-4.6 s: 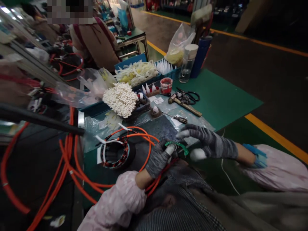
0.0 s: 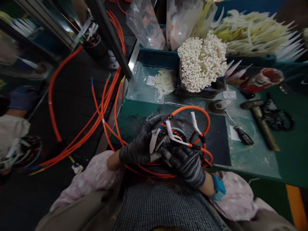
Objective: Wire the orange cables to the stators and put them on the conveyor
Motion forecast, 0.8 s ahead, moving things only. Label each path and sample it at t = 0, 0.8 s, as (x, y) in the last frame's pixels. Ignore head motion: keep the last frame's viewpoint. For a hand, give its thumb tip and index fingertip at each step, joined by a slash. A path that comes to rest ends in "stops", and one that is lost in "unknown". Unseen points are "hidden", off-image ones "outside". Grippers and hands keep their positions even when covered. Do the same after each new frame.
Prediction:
left hand: (163, 152)/(163, 122) (158, 145)/(161, 121)

